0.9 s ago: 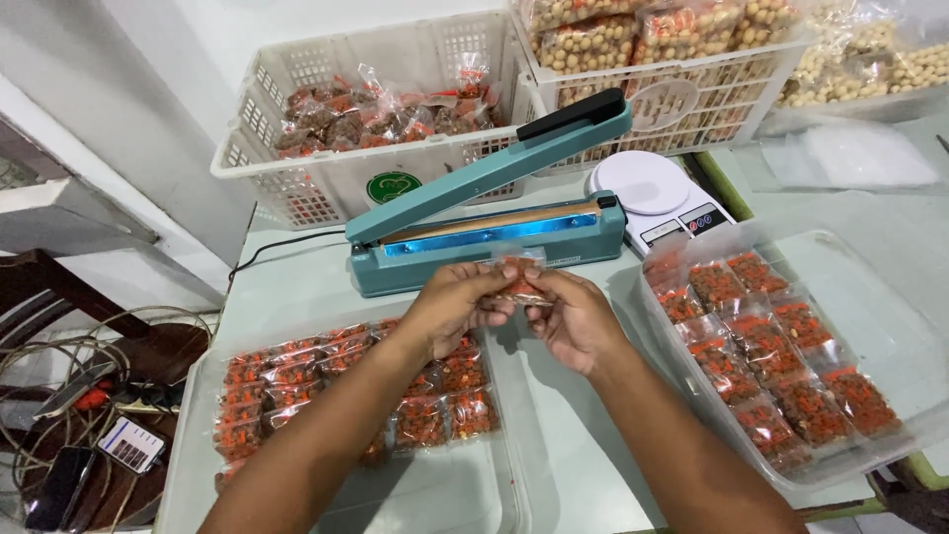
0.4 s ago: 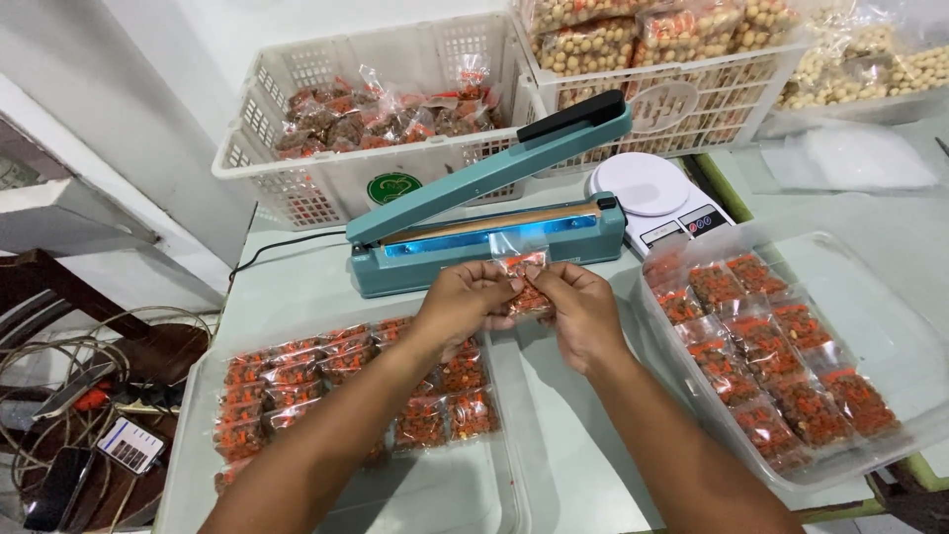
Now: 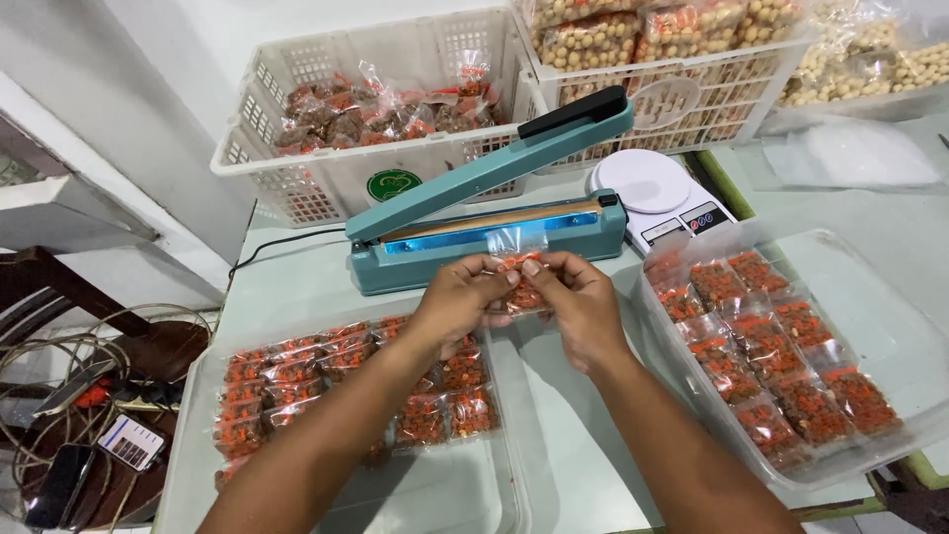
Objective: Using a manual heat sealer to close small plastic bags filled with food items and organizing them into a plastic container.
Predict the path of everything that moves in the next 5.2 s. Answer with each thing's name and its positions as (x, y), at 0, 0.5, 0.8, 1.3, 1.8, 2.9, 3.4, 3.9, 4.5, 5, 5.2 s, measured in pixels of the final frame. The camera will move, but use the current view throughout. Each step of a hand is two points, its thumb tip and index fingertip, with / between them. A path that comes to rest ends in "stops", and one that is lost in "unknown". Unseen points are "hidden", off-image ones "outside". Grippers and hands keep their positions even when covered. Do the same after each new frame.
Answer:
small clear bag of red-brown snack: (520, 282) (522, 286) (523, 287) (525, 305) (528, 310) (531, 314) (530, 308) (532, 311) (527, 319) (525, 326) (523, 331)
left hand: (519, 272)/(510, 274) (526, 273)/(528, 265) (521, 278)/(524, 257) (521, 277)/(524, 296) (515, 287)/(512, 300) (517, 299)/(507, 308) (516, 297)/(509, 308) (513, 287)/(519, 281) (522, 287)/(523, 291) (523, 286)/(514, 293) (522, 286)/(515, 298)
right hand: (524, 262)/(527, 267) (543, 256)/(544, 240) (549, 278)/(549, 272) (530, 291)/(539, 291) (541, 289)/(549, 296) (537, 303)/(537, 298) (544, 299)/(547, 290) (549, 288)/(531, 284) (550, 292)/(541, 292) stops

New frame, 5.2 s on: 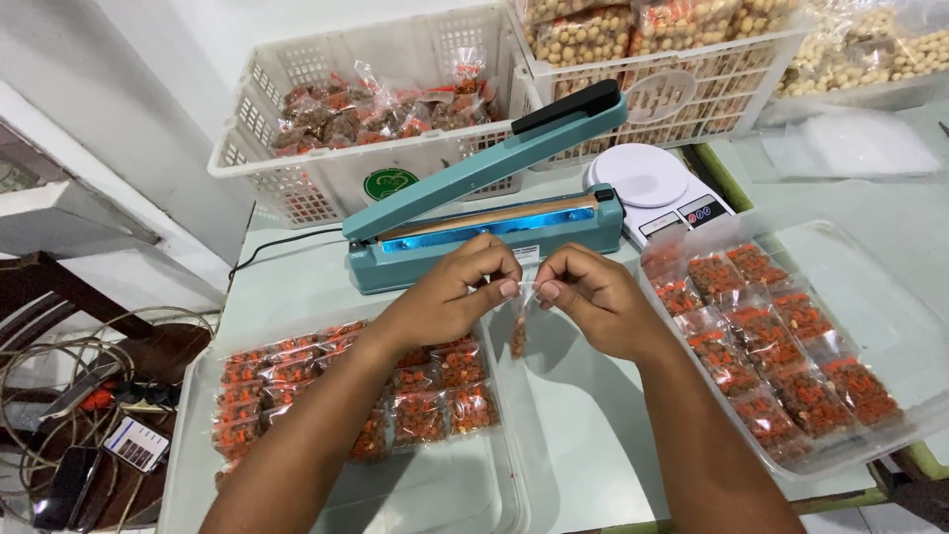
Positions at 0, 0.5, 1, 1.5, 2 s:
small clear bag of red-brown snack: (519, 326) (516, 329) (543, 267) (541, 266) (532, 269)
left hand: (517, 281)/(511, 294) (515, 282)/(502, 293) (539, 302)/(534, 281) (539, 271)/(532, 281) (525, 277)/(521, 284)
right hand: (543, 284)/(541, 294) (541, 286)/(537, 295) (598, 227)/(575, 216) (556, 252)/(551, 264) (539, 257)/(539, 266)

